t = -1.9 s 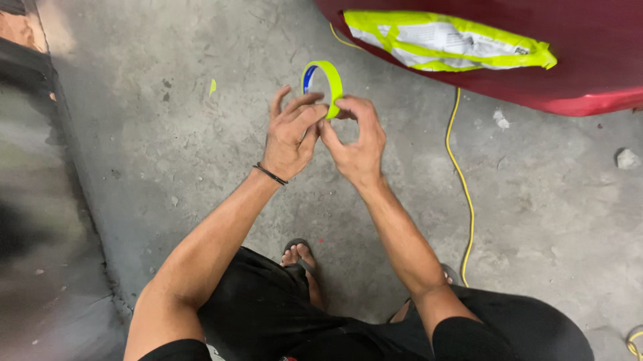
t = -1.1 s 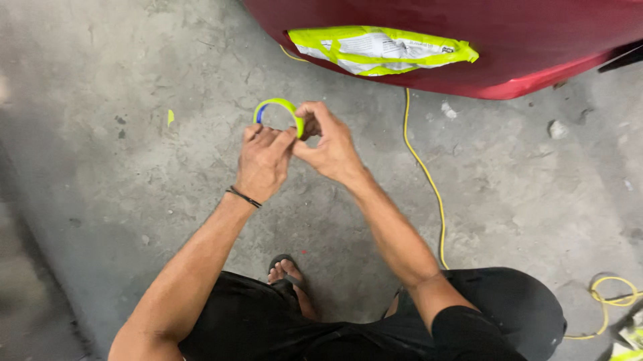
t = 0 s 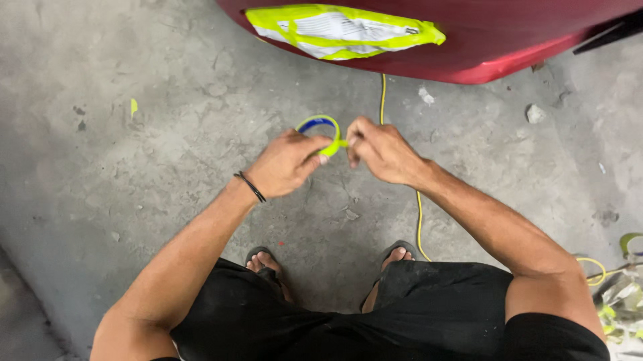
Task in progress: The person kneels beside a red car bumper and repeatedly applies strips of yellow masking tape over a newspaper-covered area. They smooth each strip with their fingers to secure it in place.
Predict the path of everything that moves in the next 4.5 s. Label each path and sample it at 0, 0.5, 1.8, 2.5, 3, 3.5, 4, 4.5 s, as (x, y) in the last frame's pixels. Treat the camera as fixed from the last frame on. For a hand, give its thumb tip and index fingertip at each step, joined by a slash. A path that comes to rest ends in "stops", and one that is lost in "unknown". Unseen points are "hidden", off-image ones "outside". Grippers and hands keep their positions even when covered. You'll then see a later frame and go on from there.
yellow masking tape roll: (318, 135) (351, 133) (336, 130) (335, 58) (347, 71) hidden hidden hidden
strip of yellow tape: hidden hidden (387, 76) (388, 36) (391, 33) (418, 29) (433, 34) (425, 33)
left hand: (324, 160)/(330, 146) (351, 155)/(356, 138) (343, 89)/(339, 100) (349, 33)/(332, 37) (362, 34)/(334, 61) (376, 64)/(404, 27) (387, 60)/(430, 27) (367, 66)/(412, 29)
right hand: (349, 140)/(352, 139) (371, 116)/(376, 113) (411, 80)/(426, 70) (408, 38)/(429, 42) (411, 29)/(427, 36) (424, 41)/(442, 29) (444, 50)/(452, 54) (429, 64)/(446, 26)

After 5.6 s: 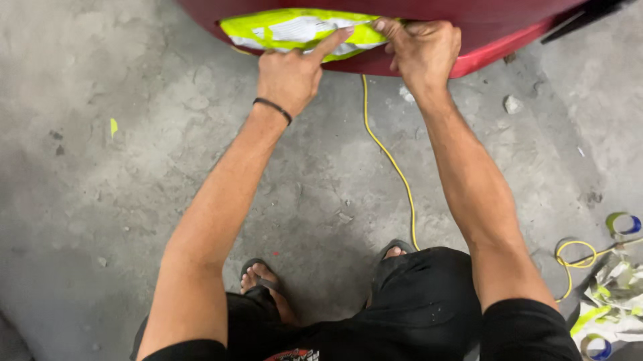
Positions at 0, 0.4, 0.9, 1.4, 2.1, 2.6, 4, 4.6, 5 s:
yellow masking tape roll: hidden hidden hidden hidden (295, 102) (313, 91) (302, 130) (322, 122) (267, 77)
left hand: (314, 63)/(345, 27) (311, 63)/(348, 25) (302, 57)/(307, 42) (321, 39)/(313, 19) (298, 132)/(296, 108) (310, 126)/(314, 108) (307, 148)/(310, 131) (327, 139)/(335, 124) (260, 67)/(268, 64)
right hand: (380, 19)/(391, 48) (375, 16)/(387, 50) (402, 40)/(411, 43) (384, 40)/(389, 32) (335, 110)/(343, 81) (324, 128)/(340, 94) (331, 132)/(334, 129) (355, 124)/(360, 116) (385, 92)/(395, 91)

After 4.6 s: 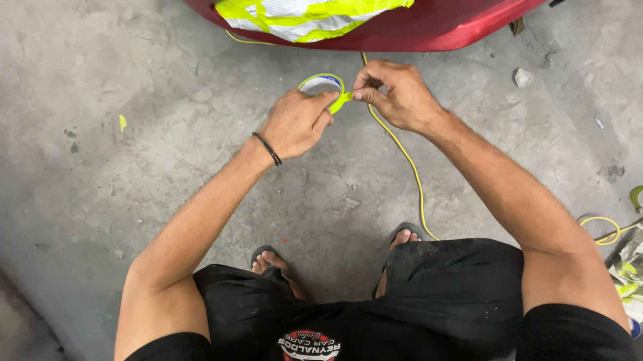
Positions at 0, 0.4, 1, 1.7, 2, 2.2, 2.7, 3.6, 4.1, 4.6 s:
yellow masking tape roll: (323, 94) (266, 55) (336, 71) (345, 36) (354, 30) (355, 30) (347, 43) (372, 40) (375, 38) (381, 37)
strip of yellow tape: hidden (352, 55) (359, 9) (366, 7) hidden hidden hidden (377, 9) (384, 8) (386, 8)
left hand: (328, 111)/(336, 96) (259, 44)/(267, 41) (341, 34)/(323, 13) (343, 1)/outside outside/(335, 2) (342, 0)/(335, 5) (338, 3)/(323, 27) outside/(354, 25) outside/(357, 23) outside/(363, 16)
right hand: (355, 94)/(361, 86) (384, 57)/(394, 55) (379, 10)/(391, 6) (392, 1)/(395, 6) outside/(390, 10) (391, 2)/(390, 12) (396, 1)/(391, 17) outside/(397, 11) (401, 2)/(403, 5) (408, 2)/(413, 4)

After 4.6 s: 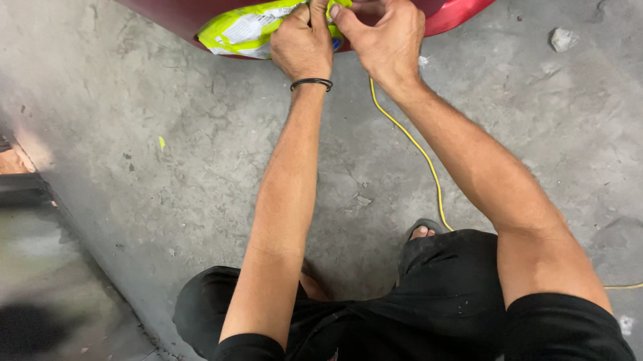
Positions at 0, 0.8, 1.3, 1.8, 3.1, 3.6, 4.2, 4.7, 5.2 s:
yellow masking tape roll: (336, 39) (335, 40) (336, 40) (336, 41) (318, 49) (268, 70) (191, 80) (250, 99) (288, 107)
strip of yellow tape: (333, 9) (337, 7) (337, 4) (348, 2) (328, 5) (321, 3) hidden hidden hidden
left hand: outside/(315, 20) outside/(316, 23) outside/(313, 26) outside/(315, 27) outside/(300, 34) (254, 8)/(241, 52) (199, 89)/(190, 74) (254, 114)/(254, 89) (303, 126)/(298, 96)
right hand: (340, 4)/(350, 3) outside/(352, 11) outside/(353, 19) outside/(376, 34) outside/(366, 31) (354, 6)/(359, 41) outside/(327, 40) (267, 11)/(295, 41) (290, 121)/(290, 87)

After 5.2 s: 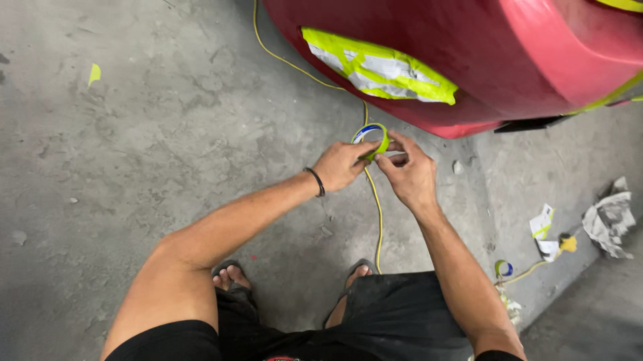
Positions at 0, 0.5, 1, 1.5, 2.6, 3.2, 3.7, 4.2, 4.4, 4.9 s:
yellow masking tape roll: (371, 142) (374, 144) (378, 146) (382, 148) (418, 154) (407, 153) (392, 158) (391, 151) (399, 147) (404, 157)
left hand: (366, 161)/(380, 138) (365, 122)/(382, 74) (307, 66)/(332, 36) (373, 158)/(382, 137) (400, 174)/(412, 170) (406, 179)/(416, 166) (388, 177)/(399, 170) (397, 170)/(398, 159) (355, 111)/(352, 88) (319, 56)/(315, 28)
right hand: (378, 156)/(391, 132) (369, 147)/(372, 128) (370, 157)/(377, 134) (398, 152)/(402, 127) (410, 180)/(433, 162) (412, 174)/(430, 154) (412, 163)/(419, 159) (411, 154)/(413, 147) (424, 150)/(425, 147) (428, 158)/(430, 156)

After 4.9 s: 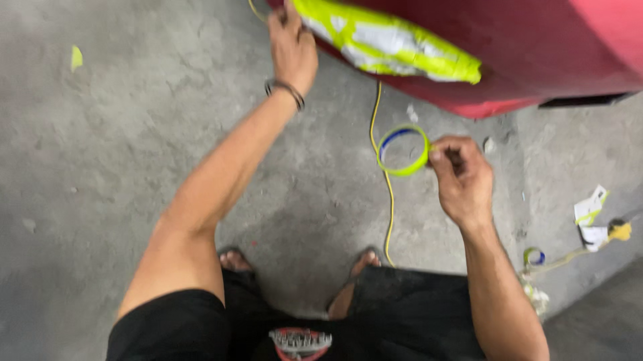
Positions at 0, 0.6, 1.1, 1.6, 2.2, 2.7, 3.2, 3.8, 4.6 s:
yellow masking tape roll: (404, 150) (390, 153) (329, 104) (324, 129) (247, 92) (308, 103) (327, 59) (340, 60) hidden
strip of yellow tape: hidden hidden (391, 127) (355, 159) (341, 92) (345, 60) (357, 29) (357, 21) (364, 19)
left hand: (304, 23)/outside (383, 189)/(381, 174) (330, 146)/(322, 140) (341, 175)/(327, 162) (258, 47)/(264, 43) (313, 44)/(322, 57) (335, 13)/(331, 21) outside/(335, 10) (339, 59)/(343, 11)
right hand: (433, 152)/(436, 150) (425, 139)/(426, 138) (433, 125)/(429, 117) (363, 162)/(362, 134) (365, 100)/(372, 95) (378, 62)/(386, 56) (382, 39)/(397, 40) (378, 27)/(395, 28) (384, 23)/(408, 36)

